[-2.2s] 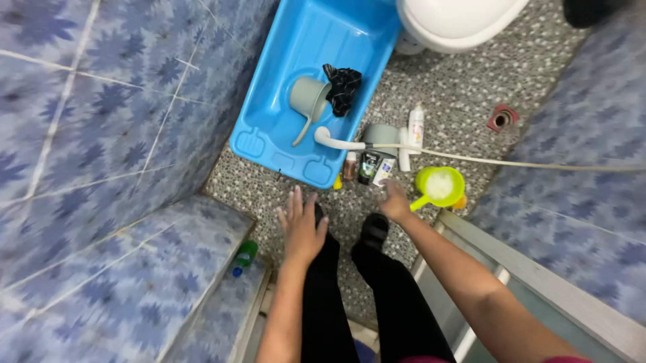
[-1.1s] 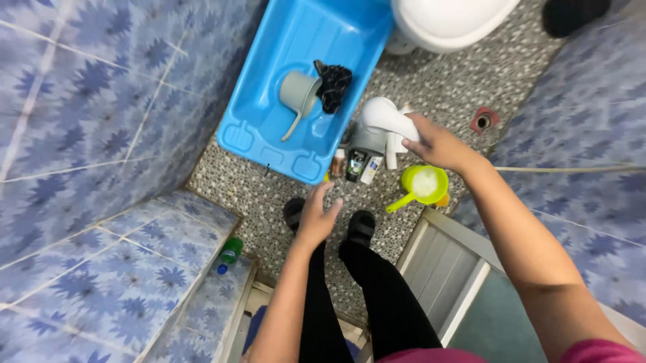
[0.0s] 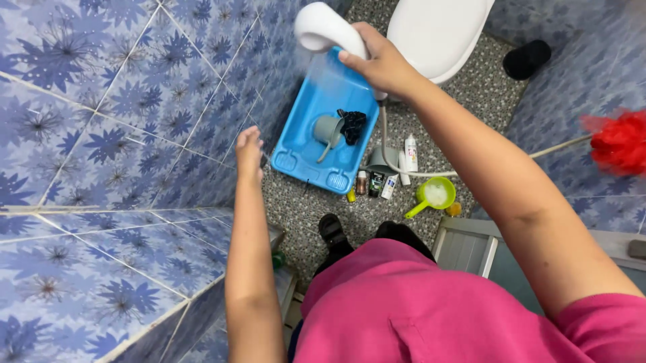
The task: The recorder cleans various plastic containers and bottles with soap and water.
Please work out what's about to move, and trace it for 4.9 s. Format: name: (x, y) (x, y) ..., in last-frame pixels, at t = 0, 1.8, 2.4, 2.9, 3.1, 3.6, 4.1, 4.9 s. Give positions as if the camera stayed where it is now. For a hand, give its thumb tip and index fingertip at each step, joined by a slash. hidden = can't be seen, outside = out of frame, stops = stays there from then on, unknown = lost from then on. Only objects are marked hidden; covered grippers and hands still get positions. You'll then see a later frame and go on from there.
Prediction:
white handheld shower head with hose: (336, 32) hidden (478, 28) (562, 57) (618, 87) outside outside outside
white toilet lid: (436, 32) (436, 32) (436, 32) (436, 32) (436, 32) (436, 32) (395, 52) (422, 10)
left hand: (260, 132)/(261, 127) (317, 55)/(306, 34) (446, 72)/(456, 80) (507, 98)/(504, 102) (506, 134)/(503, 132) (374, 119)/(372, 121) (359, 103)/(347, 106) (390, 39)/(370, 52)

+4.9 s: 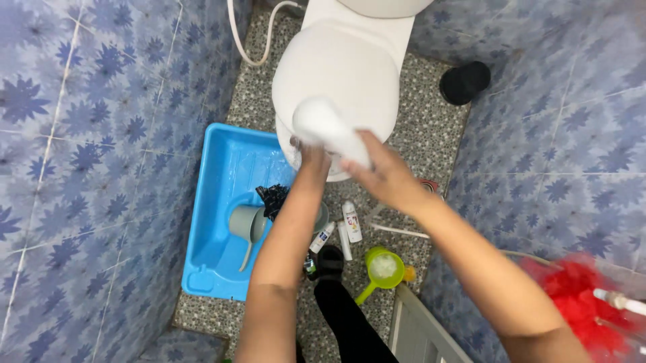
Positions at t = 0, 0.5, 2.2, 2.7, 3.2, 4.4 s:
white handheld shower head with hose: (335, 134) (592, 12) (486, 72) (535, 31) outside outside
white toilet lid: (336, 86) (357, 34) (336, 108) (339, 113) (336, 118) (336, 118)
left hand: (311, 117)/(296, 128) (356, 15)/(337, 15) (317, 147)/(302, 153) (307, 149)/(296, 140) (286, 217)/(281, 200) (329, 331)/(333, 315)
right hand: (344, 162)/(349, 132) outside (481, 85)/(480, 75) unknown

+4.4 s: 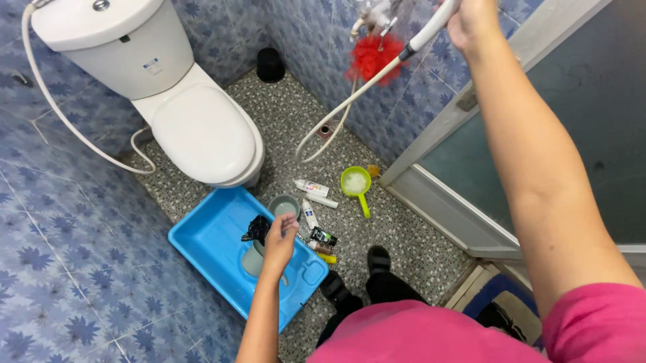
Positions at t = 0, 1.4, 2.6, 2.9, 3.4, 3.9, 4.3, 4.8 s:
white handheld shower head with hose: (436, 22) hidden (497, 136) (413, 121) (312, 73) (227, 82) (130, 252) outside
left hand: (296, 223)/(293, 215) (564, 167)/(564, 154) (369, 174)/(368, 167) (311, 179)/(308, 172) (235, 202)/(230, 197) (198, 249)/(192, 245) (181, 327)/(173, 327) outside

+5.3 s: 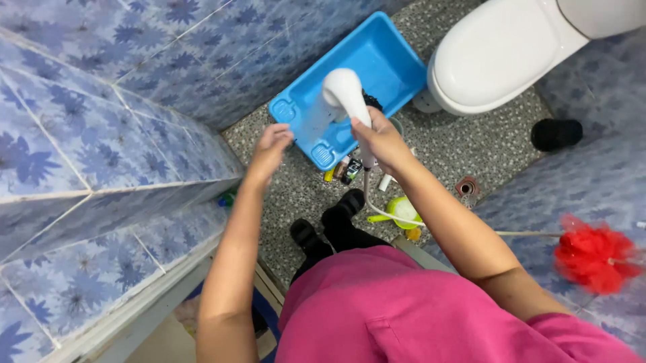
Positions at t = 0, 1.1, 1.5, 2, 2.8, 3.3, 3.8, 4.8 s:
white handheld shower head with hose: (351, 101) outside outside outside (466, 117) (426, 121) (419, 131) (424, 153)
white and chrome tap lever: outside outside (635, 321) outside hidden hidden hidden hidden
left hand: (287, 137)/(287, 129) (592, 251)/(571, 256) (574, 215)/(563, 211) (507, 149)/(503, 161) (402, 132)/(406, 139) (398, 107)/(407, 113) (396, 111)/(398, 110) (397, 130)/(397, 126)
right hand: (348, 125)/(344, 117) (626, 254)/(622, 250) (638, 303)/(638, 312) outside (409, 190)/(422, 178) (438, 168)/(444, 172) (440, 146)/(441, 152) (421, 158)/(432, 151)

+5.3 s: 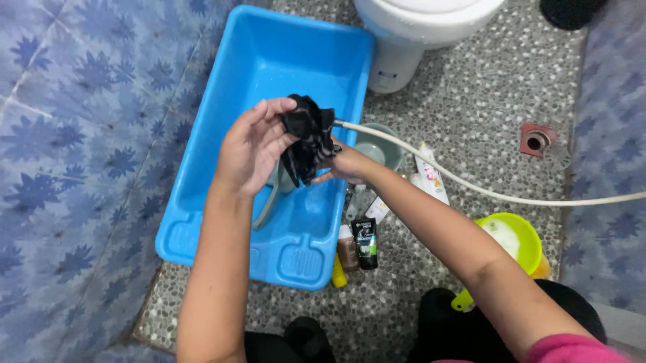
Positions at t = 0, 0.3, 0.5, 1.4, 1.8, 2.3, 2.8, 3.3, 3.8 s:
black patterned cloth: (308, 138) (353, 129) hidden hidden hidden hidden hidden hidden hidden
plain white bottle with gold cap: (414, 189) (414, 189) (414, 189) (414, 189) (414, 189) (414, 189) (414, 189) (414, 189) (397, 201)
soapy white washcloth: hidden hidden hidden (472, 238) (456, 229) (437, 233) (451, 215) (447, 204) (454, 209)
lime green water dipper: (507, 242) (507, 242) (507, 242) (507, 242) (484, 238) (468, 216) (495, 205) stops
left hand: (266, 105)/(293, 106) (313, 161)/(314, 154) (337, 190)/(335, 179) (381, 240)/(381, 233) (375, 250)/(376, 243) (375, 241)/(375, 234) (366, 230)/(366, 224) (395, 215)/(380, 204) (400, 219)/(386, 206)
right hand: (317, 148)/(311, 136) (380, 108)/(359, 109) unknown

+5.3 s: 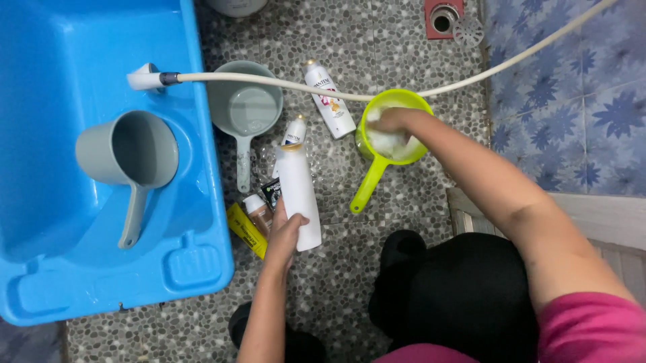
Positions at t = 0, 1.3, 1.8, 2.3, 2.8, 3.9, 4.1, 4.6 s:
plain white bottle with gold cap: (300, 198) (281, 204) (302, 207) (299, 198) (282, 198) (267, 222) (264, 197) (211, 218)
soapy white washcloth: (389, 136) (399, 138) (291, 98) (302, 81) (297, 92) (291, 135) (288, 186) (284, 197)
left hand: (304, 219)/(297, 189) (297, 185)/(297, 161) (300, 144)/(303, 123) (294, 139)/(316, 129) (282, 141)/(304, 127) (271, 143)/(294, 132) (272, 145)/(290, 134) (238, 149)/(266, 131)
right hand: (370, 129)/(387, 128) (387, 98)/(373, 120) (284, 118)/(282, 92) (293, 103)/(297, 83) (288, 117)/(292, 95) (290, 153)/(283, 124) (291, 194)/(283, 169) (283, 202)/(272, 179)

